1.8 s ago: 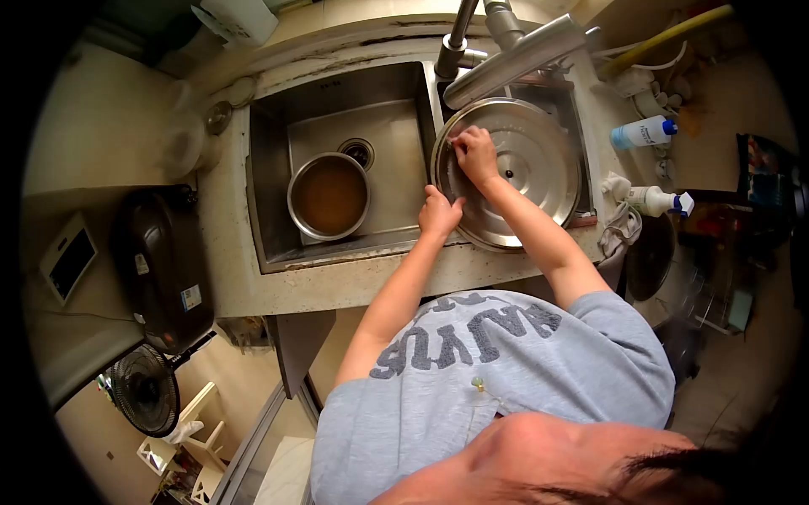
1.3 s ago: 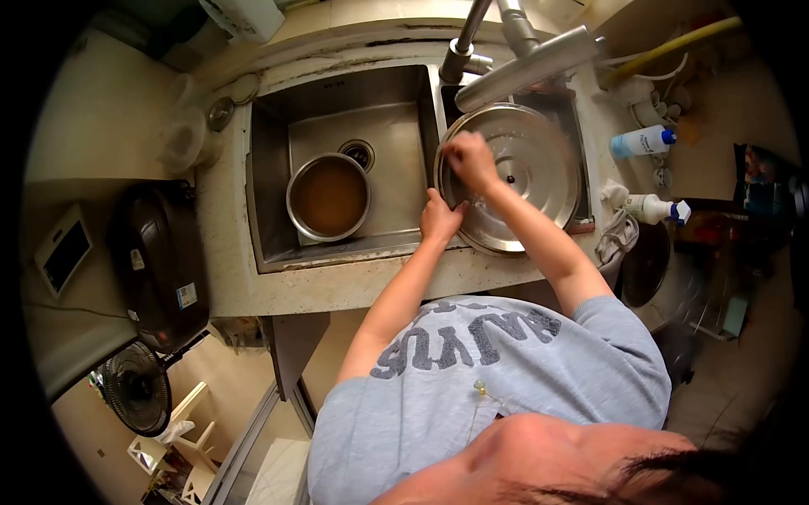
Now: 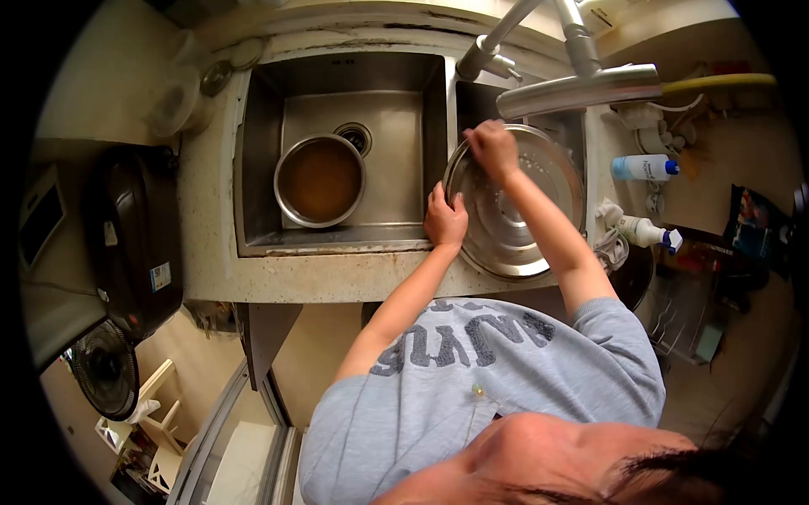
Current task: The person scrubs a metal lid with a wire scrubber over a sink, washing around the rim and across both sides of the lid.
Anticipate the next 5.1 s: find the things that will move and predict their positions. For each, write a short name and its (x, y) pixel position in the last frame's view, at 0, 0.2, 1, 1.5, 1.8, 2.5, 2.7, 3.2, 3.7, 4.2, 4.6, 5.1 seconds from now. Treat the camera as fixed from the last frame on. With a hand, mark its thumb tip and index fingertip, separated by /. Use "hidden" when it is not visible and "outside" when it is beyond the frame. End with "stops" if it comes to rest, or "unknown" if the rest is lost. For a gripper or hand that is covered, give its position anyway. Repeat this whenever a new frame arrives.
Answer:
steel wire scrubber: (470, 136) (475, 131) (445, 174) (482, 129) (485, 139) (493, 162) (487, 164) (467, 131) (460, 132) (460, 136) (447, 155) (461, 135)
left hand: (459, 198)/(438, 183) (460, 194)/(440, 179) (462, 194)/(443, 181) (459, 194)/(440, 181) (459, 194)/(439, 184) (452, 177)/(427, 167) (451, 179)/(426, 167) (458, 175)/(444, 176) (459, 174)/(447, 178) (460, 173)/(448, 175) (458, 171)/(448, 174) (460, 178)/(446, 185)
right hand: (466, 137)/(476, 141) (472, 124)/(483, 134) (439, 172)/(448, 174) (480, 124)/(486, 132) (497, 109)/(506, 121) (489, 173)/(498, 147) (485, 172)/(490, 148) (465, 135)/(470, 134) (461, 136)/(463, 132) (462, 137)/(461, 137) (453, 155)/(455, 155) (459, 140)/(459, 135)

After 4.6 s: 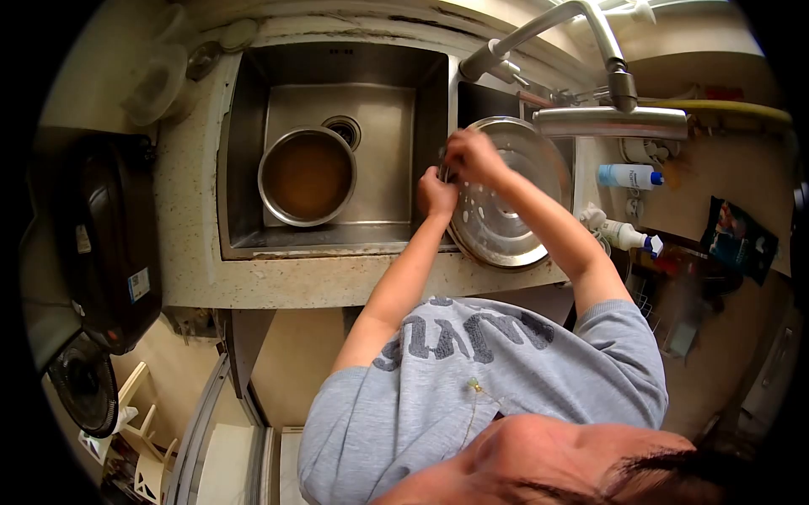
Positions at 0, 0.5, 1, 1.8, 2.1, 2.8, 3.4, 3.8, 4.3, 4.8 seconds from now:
round stainless steel lid: (506, 193) (506, 194) (507, 194) (500, 182) (503, 179) stops
steel wire scrubber: (449, 157) (463, 137) (447, 161) (480, 137) (447, 148) (478, 121) (455, 123) (443, 142) (441, 156) (452, 133)
left hand: (456, 172)/(445, 175) (457, 180)/(442, 185) (452, 182)/(444, 188) (455, 169)/(428, 166) (454, 164)/(440, 165) stops
right hand: (455, 157)/(456, 157) (460, 141)/(460, 136) (451, 175)/(450, 174) (471, 138)/(470, 127) (447, 152)/(447, 146) (472, 117)/(476, 114) (459, 125)/(455, 125) (452, 139)/(450, 138) (447, 160)/(446, 159) (461, 135)/(460, 134)

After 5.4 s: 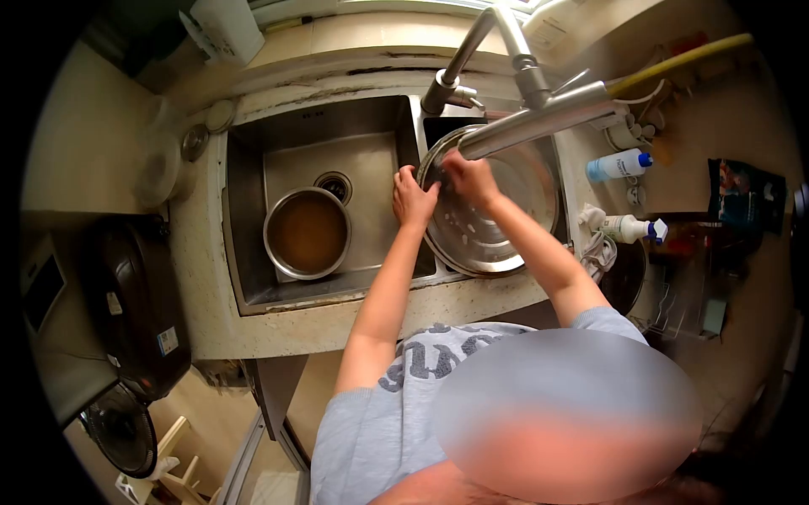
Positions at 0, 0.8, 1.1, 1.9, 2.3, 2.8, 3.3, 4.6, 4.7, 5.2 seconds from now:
round stainless steel lid: (489, 199) (488, 204) (488, 203) (485, 196) (488, 194) (484, 193) (477, 185) (483, 204) (483, 201) (480, 206)
steel wire scrubber: (440, 169) hidden hidden hidden (455, 186) (483, 229) (436, 198) (440, 152) (432, 166) (430, 194)
left hand: (431, 184)/(409, 169) (434, 205)/(415, 203) (434, 204)/(414, 201) (430, 200)/(412, 200) (432, 201)/(415, 200) (430, 201)/(411, 199) (420, 197)/(402, 196) (440, 201)/(437, 194) stops
right hand: (449, 166)/(448, 164) (454, 151)/(456, 145) (463, 152)/(464, 144) (460, 150)/(463, 144) (463, 159)/(463, 157) (481, 231)/(484, 229) (439, 209)/(441, 194) (443, 158)/(439, 154) (439, 160)/(437, 157) (443, 185)/(447, 189)

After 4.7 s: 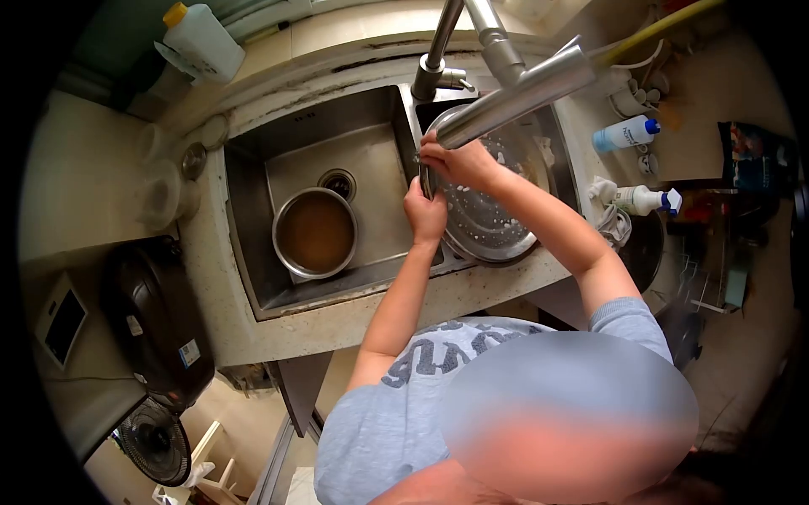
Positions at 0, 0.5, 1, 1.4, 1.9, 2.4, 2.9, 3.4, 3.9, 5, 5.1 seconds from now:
steel wire scrubber: (425, 157) (426, 185) (428, 145) (417, 162) (466, 163) (507, 166) (457, 160) (444, 167) (441, 163) stops
left hand: (440, 184)/(437, 179) (439, 185)/(435, 178) (437, 192)/(434, 187) (435, 196)/(433, 192) (435, 212)/(429, 205) (432, 177)/(414, 175) (431, 179)/(415, 181) stops
right hand: (432, 149)/(430, 146) (438, 174)/(442, 178) (423, 158)/(426, 157) (421, 160)/(426, 158) (471, 116)/(474, 116) (501, 175)/(505, 154) (455, 149)/(450, 143) (442, 152)/(442, 151) (439, 151)/(438, 147) (465, 140)/(462, 135) (445, 152)/(442, 148)

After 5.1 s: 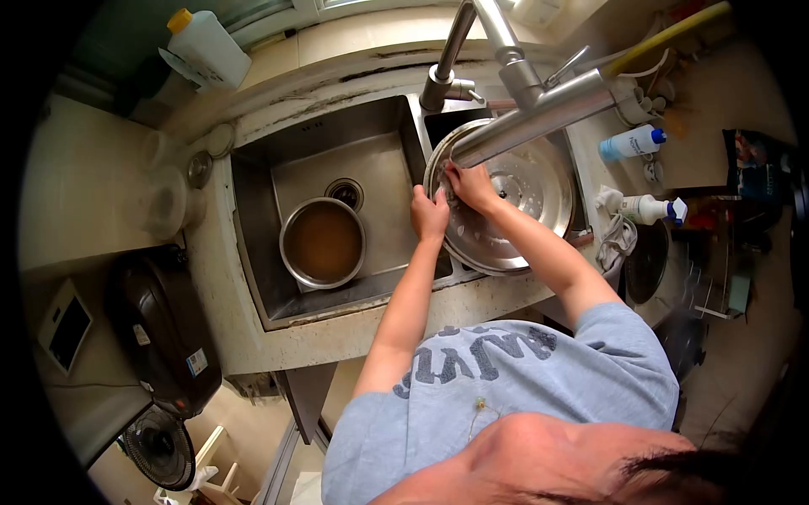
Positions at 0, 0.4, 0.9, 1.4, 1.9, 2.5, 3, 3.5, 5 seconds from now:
round stainless steel lid: (499, 196) (495, 187) (491, 190) (493, 190) (492, 190) (494, 189) (494, 187) stops
steel wire scrubber: (447, 173) (458, 195) (467, 172) (469, 181) (490, 162) (460, 169) (501, 226) (467, 213) hidden
right hand: (454, 162)/(451, 158) (461, 198)/(462, 194) (470, 178)/(469, 172) (477, 176)/(476, 176) (491, 165)/(493, 168) (460, 167)/(462, 169) (500, 228)/(501, 227) (468, 217)/(472, 216) (506, 174)/(509, 174)

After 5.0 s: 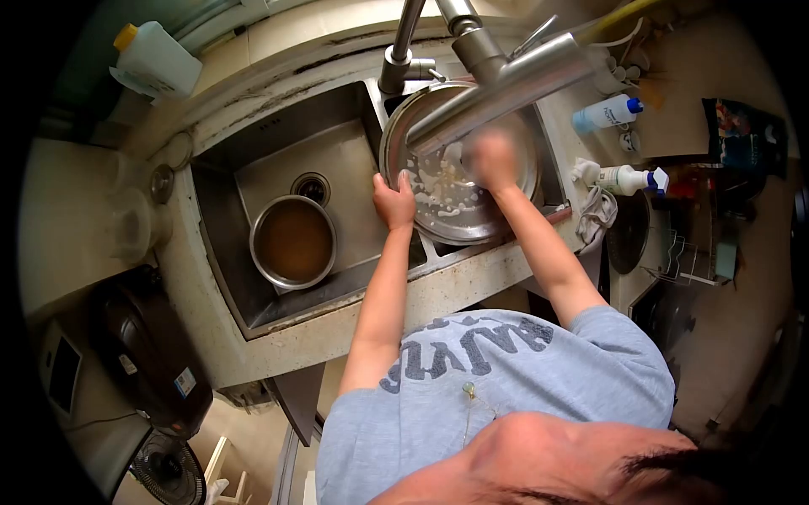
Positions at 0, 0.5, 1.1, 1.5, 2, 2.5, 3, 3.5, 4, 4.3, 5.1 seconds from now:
steel wire scrubber: hidden (483, 161) (481, 153) (478, 149) (476, 142) (447, 165) (472, 164) (458, 140) (455, 174) (438, 157) (400, 143)
left hand: (406, 171)/(388, 179) (405, 170)/(389, 179) (406, 172)/(387, 177) (405, 171)/(386, 178) (406, 172)/(388, 181) (403, 171)/(386, 180) (406, 169)/(389, 181) (405, 172)/(388, 182) (404, 172)/(388, 182) (404, 171)/(388, 183) (423, 195)/(412, 194)
right hand: (475, 153)/(479, 153) (485, 162)/(488, 158) (482, 154)/(486, 152) (478, 148)/(480, 149) (477, 142)/(481, 141) (455, 166)/(453, 165) (472, 160)/(475, 157) (460, 133)/(464, 134) (459, 169)/(460, 168) (441, 159)/(443, 159) (400, 147)/(404, 146)

